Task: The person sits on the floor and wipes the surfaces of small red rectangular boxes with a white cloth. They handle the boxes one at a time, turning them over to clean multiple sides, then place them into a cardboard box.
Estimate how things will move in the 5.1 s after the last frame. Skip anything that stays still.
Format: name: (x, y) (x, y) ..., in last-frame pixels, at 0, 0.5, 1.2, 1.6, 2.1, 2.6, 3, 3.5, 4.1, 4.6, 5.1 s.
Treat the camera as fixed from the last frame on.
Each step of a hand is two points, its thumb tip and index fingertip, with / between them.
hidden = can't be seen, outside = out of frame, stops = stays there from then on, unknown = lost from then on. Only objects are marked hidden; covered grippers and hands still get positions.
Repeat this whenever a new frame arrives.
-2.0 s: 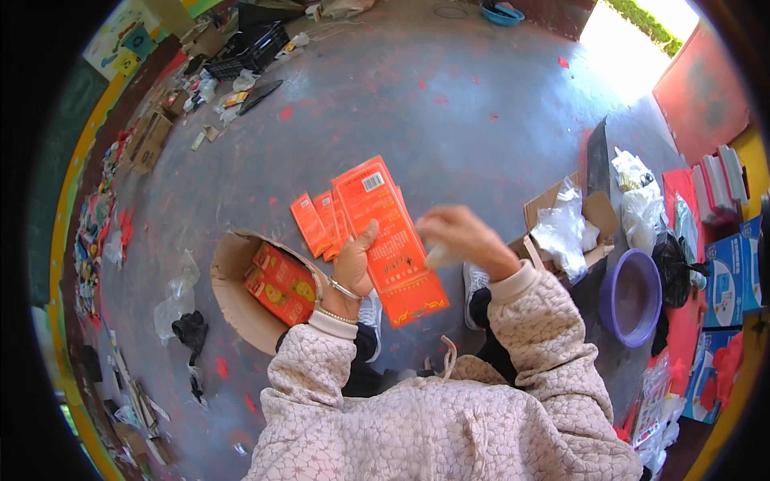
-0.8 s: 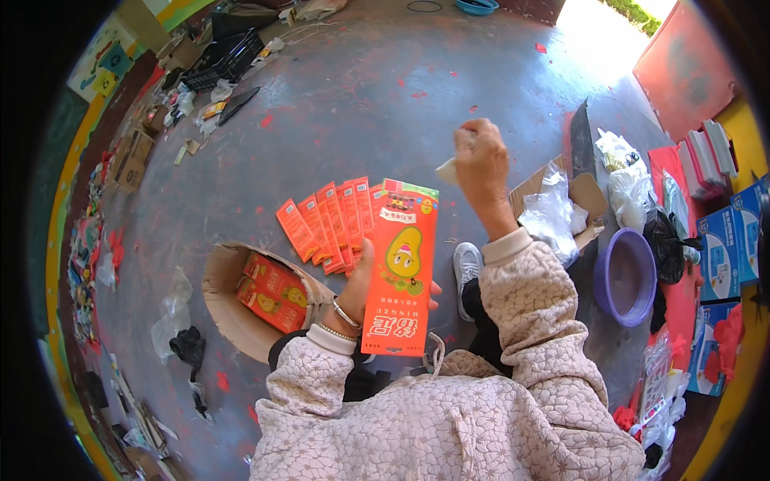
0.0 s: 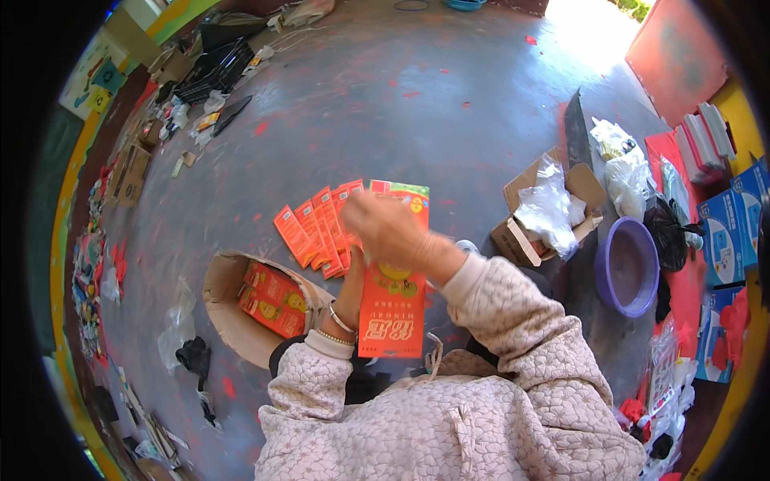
white cloth: (355, 236) (438, 170) (402, 212) (424, 200) (394, 249) (407, 261) (387, 254) (389, 245) (390, 234) (411, 237) (404, 238)
flat red box with mango picture: (395, 271) (371, 258) (294, 232) (294, 227) (281, 220) (292, 235) (331, 229) (387, 262) (285, 251) (216, 321) (249, 320)
left hand: (358, 245)/(413, 252) (340, 232)/(393, 229) (273, 231)/(298, 211) (267, 231)/(292, 206) (283, 228)/(306, 206) (271, 230)/(320, 201) (298, 230)/(358, 208) (350, 254)/(410, 258) (262, 249)/(322, 227) (245, 336)/(226, 307) (255, 314)/(262, 298)
right hand: (362, 235)/(348, 222) (445, 134)/(447, 133) (410, 175)/(412, 171) (424, 165)/(428, 157) (366, 209)/(356, 210) (352, 280)/(347, 260) (333, 292)/(326, 279) (447, 143)/(447, 128) (384, 187)/(382, 184) (391, 196)/(395, 200) (384, 206)/(389, 210)

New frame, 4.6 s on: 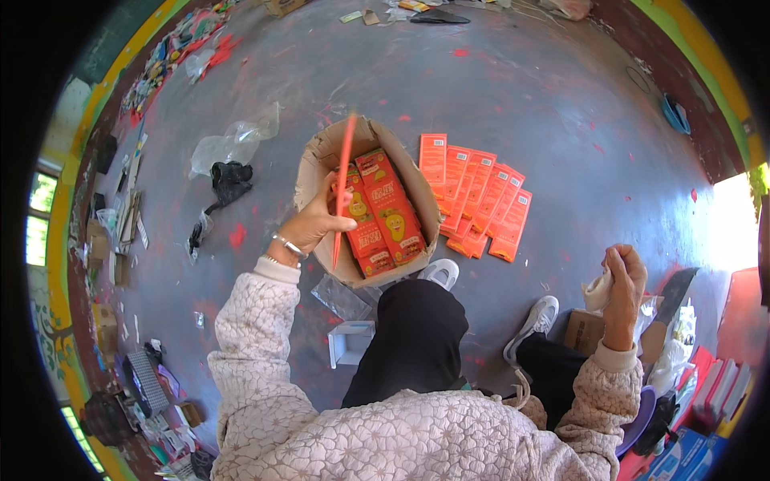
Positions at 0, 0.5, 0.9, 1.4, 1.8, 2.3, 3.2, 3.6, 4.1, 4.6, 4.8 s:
white cloth: (596, 291) (581, 282) (574, 282) (567, 271) (515, 272) (468, 248) (460, 242) (509, 299) (483, 244) (429, 232) (465, 250)
flat red box with mango picture: (344, 186) (347, 204) (365, 235) (372, 217) stops
flat red box with mango picture: (455, 178) (455, 178) (455, 178) (455, 178) (455, 178) (455, 178) (455, 178) (455, 178) (455, 178) (455, 178) (466, 194)
flat red box with mango picture: (458, 210) (458, 210) (458, 210) (458, 210) (458, 210) (458, 210) (458, 210) (458, 210) (458, 210) (451, 199) (478, 209)
flat red box with mango picture: (478, 183) (478, 183) (478, 183) (478, 183) (478, 183) (478, 183) (480, 181) (523, 232) (543, 248) stops
flat red box with mango picture: (492, 198) (492, 198) (492, 198) (492, 198) (492, 198) (492, 198) (511, 207) (553, 262) (574, 289) stops
flat red box with mango picture: (507, 198) (507, 198) (507, 198) (507, 198) (507, 198) (507, 198) (494, 187) (543, 239) (570, 254) stops
flat red box with mango picture: (513, 226) (513, 226) (513, 226) (513, 226) (513, 226) (513, 226) (513, 226) (551, 281) hidden hidden hidden
left hand: (352, 224)/(345, 175) (350, 201)/(370, 193) (361, 213)/(385, 204) (373, 252)/(364, 217) (499, 289)/(514, 239) (489, 338)/(509, 308) (472, 332)/(488, 311) (481, 341)/(503, 315) (476, 340)/(495, 316) (456, 324)/(463, 307) (464, 326)/(477, 306)
right hand: (612, 250)/(610, 254) (590, 245)/(588, 250) (583, 246)/(581, 249) (581, 235)/(579, 230) (514, 253)/(514, 257) (471, 226)/(485, 238) (464, 225)/(472, 231) (514, 281)/(517, 284) (486, 223)/(488, 234) (433, 214)/(443, 220) (465, 234)/(470, 237)

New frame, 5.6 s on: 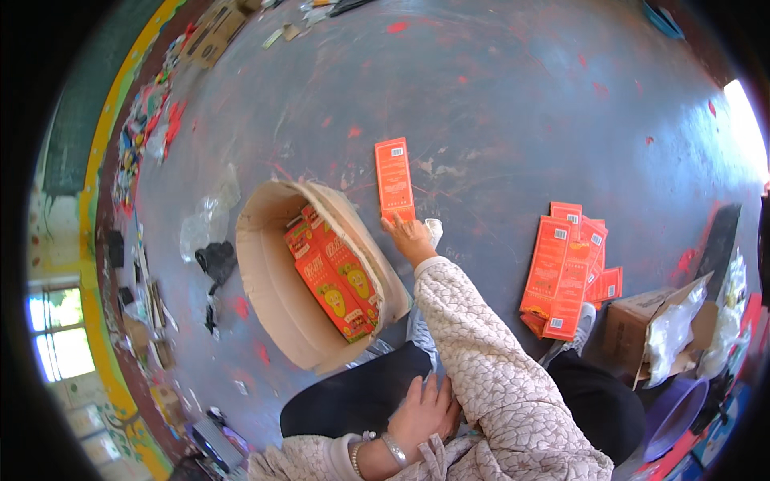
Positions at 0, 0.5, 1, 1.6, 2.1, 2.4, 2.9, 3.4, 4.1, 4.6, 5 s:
white cloth: (432, 231) (518, 290) (511, 314) (626, 309) (603, 400) (661, 378) (705, 334) (652, 368) (643, 416) (692, 356) (665, 380)
flat red box with mango picture: (395, 182) (463, 295) (467, 290) (669, 274) (647, 368) (660, 387) (625, 425) (626, 403) (619, 361) (626, 349) (627, 349)
left hand: (446, 414)/(449, 393) (459, 429)/(479, 399) (457, 432)/(480, 400) (592, 369)/(603, 333) (601, 362)/(622, 337) (621, 393)/(649, 337) (569, 447)/(613, 374) (579, 422)/(613, 356) (598, 339)/(612, 301) (599, 331)/(609, 280) (593, 337)/(606, 276)
right hand: (397, 233)/(385, 219) (486, 268)/(489, 265) (487, 296)/(487, 298) (637, 282)/(635, 276) (632, 358)/(615, 347) (705, 338)/(688, 333) (734, 315)/(739, 313) (613, 397)/(620, 389) (643, 413)/(655, 403) (720, 342)/(719, 333) (662, 320)/(672, 325)

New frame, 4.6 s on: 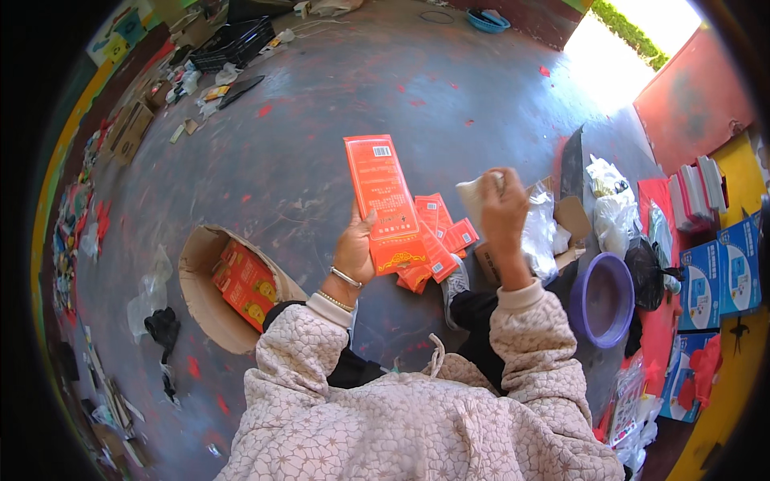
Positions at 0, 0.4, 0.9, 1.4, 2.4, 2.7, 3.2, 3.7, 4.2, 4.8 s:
white cloth: (473, 198) (465, 224) (454, 256) (437, 249) (395, 233) (368, 259) (379, 272) (431, 214) (495, 216) (481, 234)
flat red box with mango picture: (385, 204) (387, 206) (420, 205) (410, 219) (400, 226) (406, 226) (390, 214) (416, 240) (418, 256) (384, 189)
left hand: (372, 209)/(374, 188) (370, 213)/(372, 188) (396, 216)/(388, 193) (390, 228)/(417, 224) (356, 213)/(402, 214) (365, 219)/(408, 218) (384, 231)/(401, 223) (406, 263)/(420, 250) (398, 274)/(417, 260) (292, 204)/(345, 180)
right hand: (487, 175)/(488, 173) (441, 198)/(453, 196) (425, 211)/(429, 207) (373, 246)/(384, 228) (383, 231)/(388, 224) (375, 239)/(376, 229) (387, 237)/(389, 231) (434, 198)/(437, 190) (485, 170)/(487, 180) (462, 190)/(465, 193)

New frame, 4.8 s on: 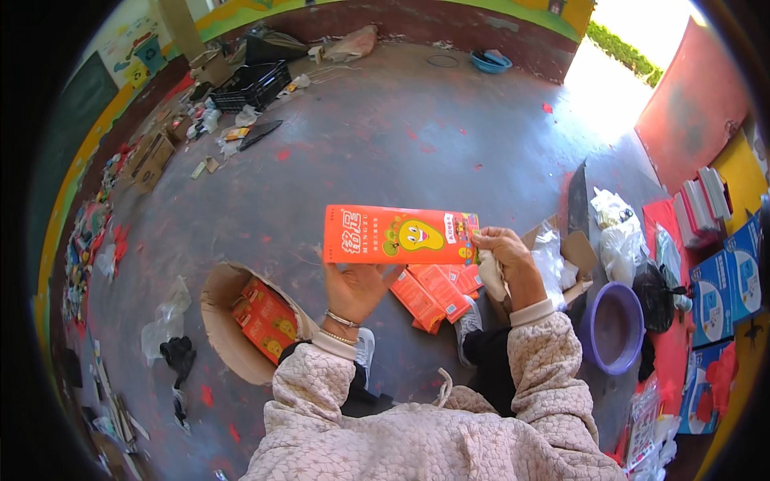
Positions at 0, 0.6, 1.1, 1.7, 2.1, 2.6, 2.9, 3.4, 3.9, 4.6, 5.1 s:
white cloth: (491, 274) (465, 294) (453, 286) (432, 293) (431, 294) (435, 303) (437, 304) (437, 303) (439, 299) (454, 278) (460, 275)
flat red box with mango picture: (402, 236) (375, 239) (213, 348) (237, 340) (244, 335) (266, 337) (268, 337) (272, 346) (301, 290) stops
open brown cardboard box with rounded rim: (253, 321) (253, 321) (253, 321) (253, 321) (253, 321) (253, 321) (253, 321) (253, 321) (253, 321) (263, 320) (304, 282)
left hand: (321, 248)/(368, 227) (378, 253)/(378, 239) (215, 347)/(216, 337) (244, 341)/(234, 332) (248, 336)/(244, 329) (296, 319)/(265, 315) (310, 329)/(279, 311) (271, 326)/(246, 309) (280, 370)/(286, 376) (292, 365)/(290, 357) (292, 350)/(287, 338)
right hand: (472, 234)/(475, 237) (448, 247)/(445, 263) (432, 245)/(437, 259) (410, 259)/(417, 270) (409, 263)/(418, 275) (412, 273)/(422, 283) (413, 277)/(424, 286) (410, 276)/(423, 282) (411, 270)/(423, 278) (443, 235)/(447, 242) (445, 235)/(451, 244)

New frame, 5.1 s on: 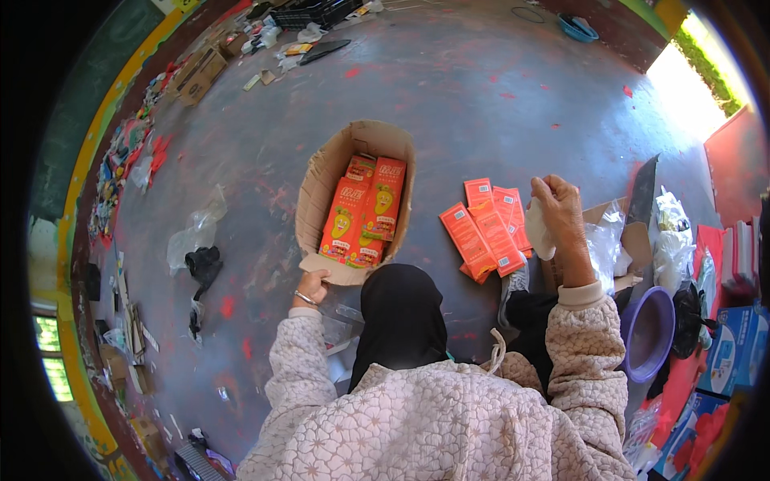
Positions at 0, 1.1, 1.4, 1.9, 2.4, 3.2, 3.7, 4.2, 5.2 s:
white cloth: (539, 228) hidden hidden (554, 210) (530, 225) (501, 242) hidden hidden (592, 197)
flat red box with mango picture: (468, 239) (468, 239) (468, 239) (468, 239) (468, 239) (476, 207) (540, 150) (528, 213) (521, 241)
open brown cardboard box with rounded rim: (356, 202) (368, 189) stops
left hand: (329, 272)/(326, 259) (342, 197)/(317, 166) (521, 272)/(538, 248) (501, 300)/(510, 292) (477, 324)/(483, 310) (491, 278)/(490, 272) (490, 153)/(514, 200) (526, 216)/(538, 181) (526, 245)/(539, 210)
right hand: (534, 182)/(535, 194) (551, 193)/(551, 199) (557, 191)/(555, 194) (562, 179)/(555, 189) (479, 259)/(495, 254) (485, 235)/(488, 232) (569, 204)/(573, 189) (589, 204)/(588, 181) (613, 176)/(616, 172)

